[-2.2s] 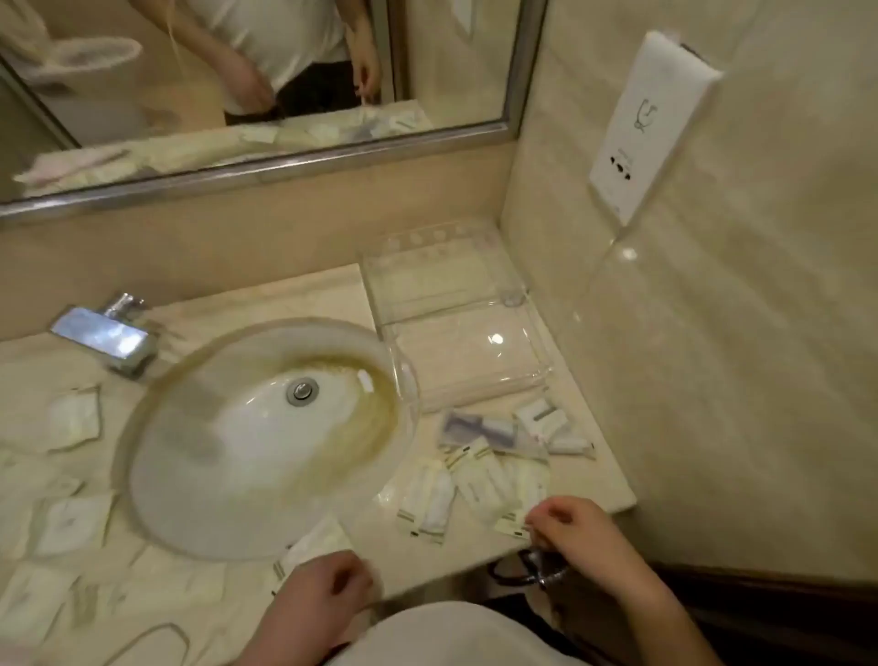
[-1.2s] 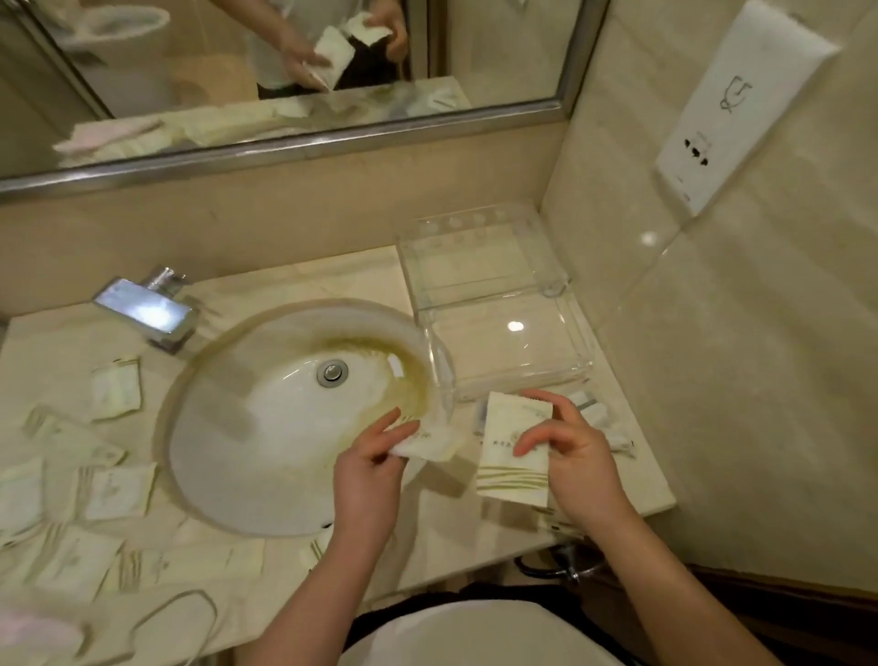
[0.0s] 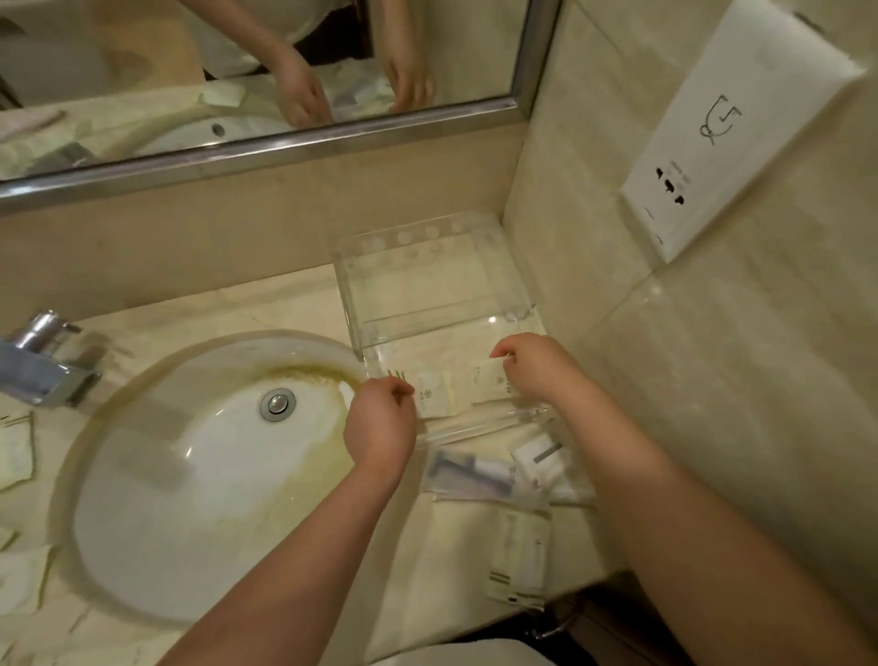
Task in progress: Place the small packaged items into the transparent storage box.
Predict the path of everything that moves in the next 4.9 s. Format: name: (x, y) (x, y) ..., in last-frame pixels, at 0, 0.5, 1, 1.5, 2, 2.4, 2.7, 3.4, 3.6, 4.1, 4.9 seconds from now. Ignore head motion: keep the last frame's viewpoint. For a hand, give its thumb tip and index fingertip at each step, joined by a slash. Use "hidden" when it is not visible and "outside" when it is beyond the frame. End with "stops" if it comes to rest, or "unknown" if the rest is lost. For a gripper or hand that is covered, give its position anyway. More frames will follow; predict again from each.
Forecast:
small cream striped sachet: (425, 393) (410, 380) (422, 393) stops
small cream striped sachet: (490, 380) (468, 385) (489, 382) stops
small cream striped sachet: outside outside outside (272, 663) (281, 611) (302, 546) (314, 521) (331, 406) (365, 385) (417, 349) (454, 398)
small cream striped sachet: (520, 555) (520, 555) (520, 555) (520, 555) (415, 587) (450, 501) (469, 461) (516, 408) (537, 399) (540, 394) (560, 412)
left hand: (399, 392)/(412, 387) (435, 415)/(432, 387) (384, 486)/(399, 447) (300, 637)/(301, 558) (326, 539)/(338, 537) (322, 522)/(339, 503) (320, 506)/(349, 472) (350, 420)/(354, 408) (389, 403)/(383, 402) (445, 352)/(453, 360) (446, 435)/(437, 433)
right hand: (515, 361)/(489, 361) (489, 378)/(483, 359) (487, 455)/(491, 433) (456, 580)/(477, 546) (412, 641)/(398, 560) (446, 523)/(443, 504) (473, 499)/(464, 458) (508, 420)/(508, 402) (536, 394)/(521, 384) (543, 392)/(543, 372) (556, 419)/(535, 399)

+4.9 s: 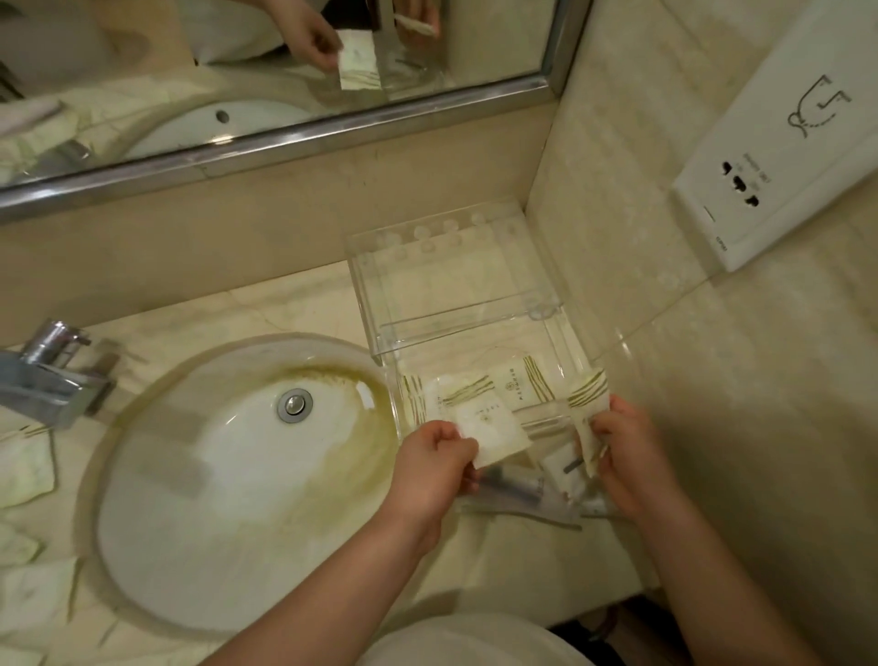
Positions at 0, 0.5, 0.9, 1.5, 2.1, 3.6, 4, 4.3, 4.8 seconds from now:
small cream striped sachet: (484, 419) (495, 440) (451, 384) (438, 354) stops
small cream striped sachet: (591, 419) (584, 430) (571, 417) (564, 364) (604, 370) (521, 345) (503, 340) stops
left hand: (473, 450)/(464, 450) (473, 459)/(470, 460) (466, 404)/(468, 404) (458, 365)/(468, 371) (526, 362)/(524, 363) (475, 430)/(454, 391) (478, 430)/(460, 390) (481, 434)/(464, 389) (478, 516)/(497, 483)
right hand: (589, 430)/(566, 408) (586, 437)/(564, 420) (577, 432)/(557, 410) (573, 366)/(576, 351) (616, 377)/(637, 362) (547, 348)/(561, 335) (529, 345)/(544, 331) (511, 387)/(514, 360) (570, 489)/(590, 462)

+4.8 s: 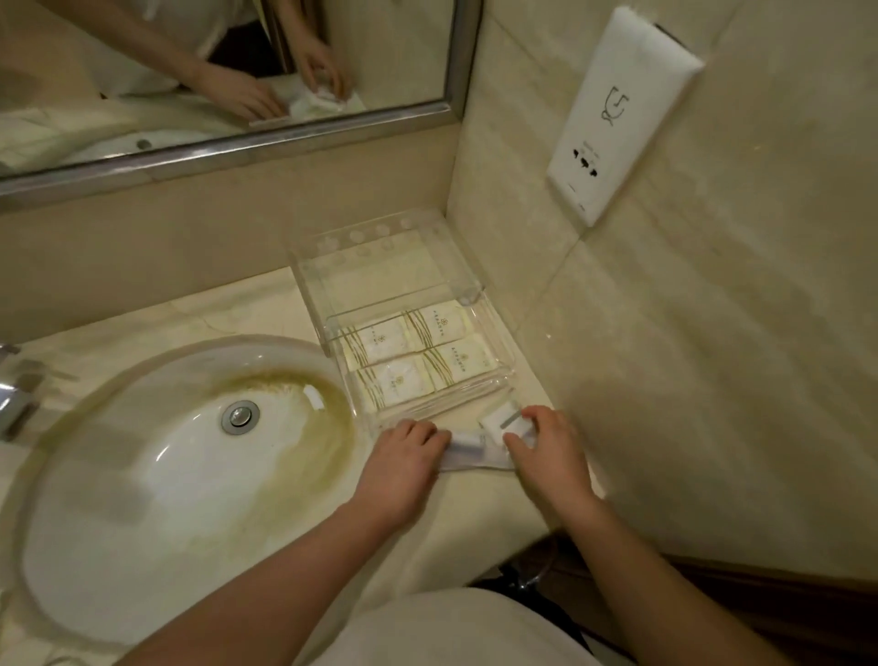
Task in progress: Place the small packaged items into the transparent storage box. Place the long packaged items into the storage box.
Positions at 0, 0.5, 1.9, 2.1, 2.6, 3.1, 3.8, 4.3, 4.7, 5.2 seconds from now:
clear packet with dark razor: (458, 445) (443, 453) (404, 360) (416, 359) (409, 359) (409, 359) (409, 359) (409, 359) (409, 359) (424, 368)
long pink toiletry packet: (491, 461) (491, 461) (498, 412) (487, 399) (426, 384) (417, 394) (429, 392) stops
small white packet with gray stripe: (506, 423) (506, 423) (506, 423) (506, 423) (506, 423) (506, 423) (503, 422) (500, 421) (504, 453) (481, 353)
left hand: (433, 473)/(447, 442) (421, 466)/(420, 460) (385, 349)/(386, 345) (397, 339)/(395, 345) (365, 350)/(378, 349) (379, 379)/(371, 392) (418, 411)/(384, 376) (446, 447)/(422, 387) (446, 469)/(426, 411) (402, 397)/(407, 390)
right hand: (508, 437)/(522, 414) (499, 446)/(510, 416) (506, 425)/(505, 422) (501, 412)/(504, 412) (462, 385)/(456, 374) (461, 383)/(457, 372) (468, 405)/(461, 368) (497, 442)/(522, 400) (515, 438)/(531, 446) (503, 346)/(505, 359)

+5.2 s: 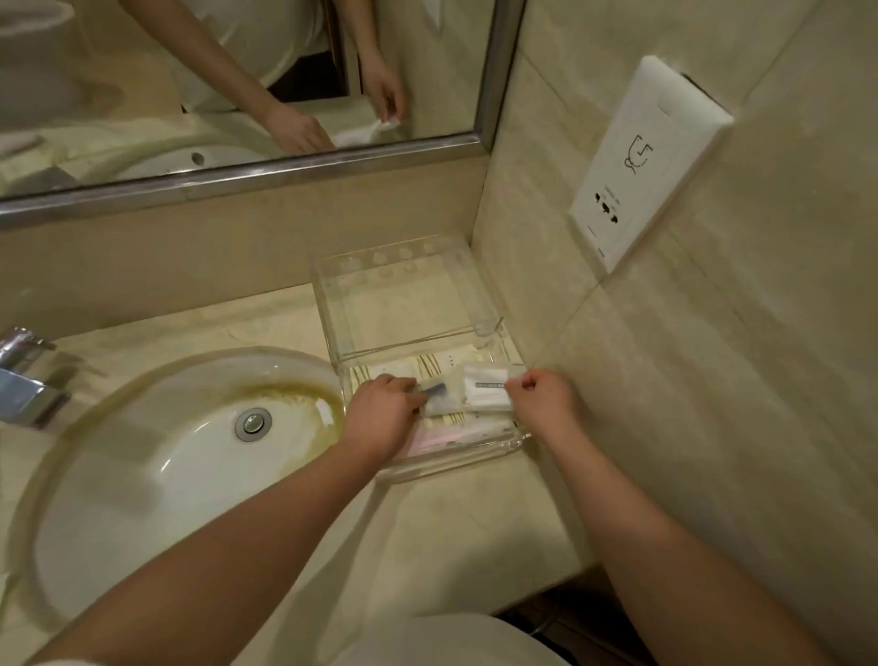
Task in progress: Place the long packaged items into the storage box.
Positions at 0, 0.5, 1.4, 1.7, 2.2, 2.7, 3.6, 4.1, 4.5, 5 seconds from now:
clear packet with dark razor: (434, 394) (425, 401) (404, 400) stops
small white packet with gray stripe: (490, 387) (468, 395) hidden hidden hidden (474, 393) stops
long pink toothbrush packet: hidden hidden outside outside outside outside (434, 452) (442, 431) stops
long cream striped packet: hidden hidden outside outside outside (183, 566) (539, 452) (543, 451) (545, 437) (523, 407)
left hand: (406, 424)/(412, 417) (408, 423)/(412, 404) outside outside outside (12, 589)/(27, 576) (341, 453)/(359, 465) (362, 443)/(368, 434) (365, 432)/(373, 422) (359, 429)/(370, 423)
right hand: (514, 382)/(515, 396) (483, 400)/(477, 374) outside/(39, 621) outside outside (58, 613)/(80, 599) (505, 451)/(501, 453) (517, 407)/(505, 415) (514, 420)/(515, 418) (509, 408)/(518, 411)

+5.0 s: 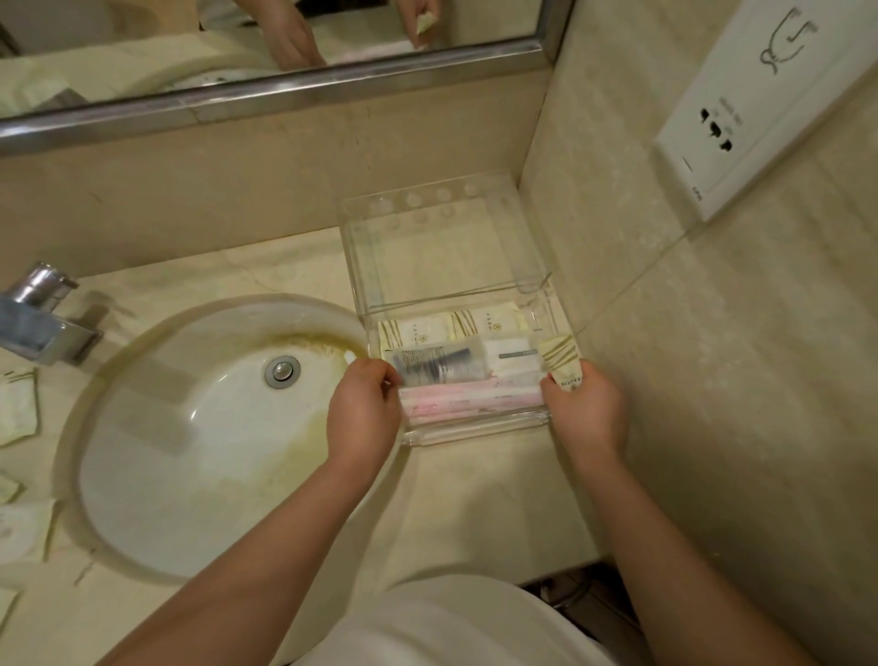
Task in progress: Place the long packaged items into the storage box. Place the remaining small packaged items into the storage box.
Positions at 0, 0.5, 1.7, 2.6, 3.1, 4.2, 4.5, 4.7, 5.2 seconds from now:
long pink toothbrush packet: (471, 397) (500, 393) (466, 395) stops
long cream striped packet: (564, 373) (579, 362) (445, 325) (454, 317) stops
left hand: (384, 389)/(397, 383) (483, 432)/(464, 369) (386, 323)/(371, 317) (335, 377)/(330, 345) outside outside outside outside outside
right hand: (550, 377)/(561, 380) (560, 353)/(571, 371) (502, 319)/(507, 309) (397, 376)/(384, 348) (80, 503)/(72, 466) outside outside outside outside

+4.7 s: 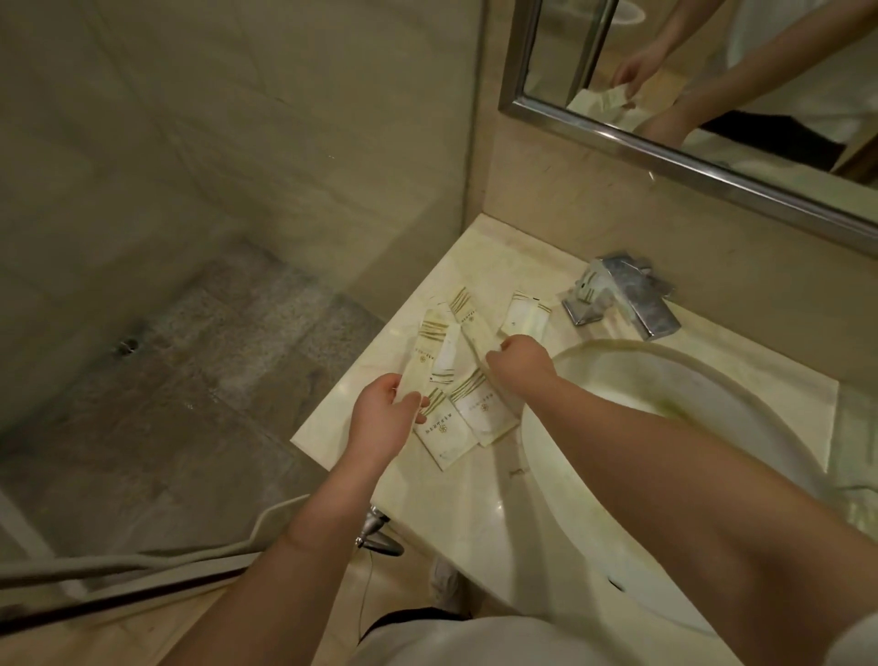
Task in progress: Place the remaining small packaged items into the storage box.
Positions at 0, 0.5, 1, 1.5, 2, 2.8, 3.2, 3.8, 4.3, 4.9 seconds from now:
long cream striped packet: (423, 360) (479, 373) (642, 435) (854, 571) outside outside outside hidden hidden hidden
long cream striped packet: (477, 330) (558, 338) (709, 466) outside outside outside outside (859, 533) (872, 544) outside
left hand: (414, 394)/(423, 388) (477, 386)/(485, 393) (637, 447)/(646, 455) (859, 589)/(843, 577) outside outside outside outside outside (875, 543)/outside
right hand: (495, 358)/(498, 364) (575, 384)/(583, 394) (748, 537)/(753, 555) outside outside outside outside outside outside outside

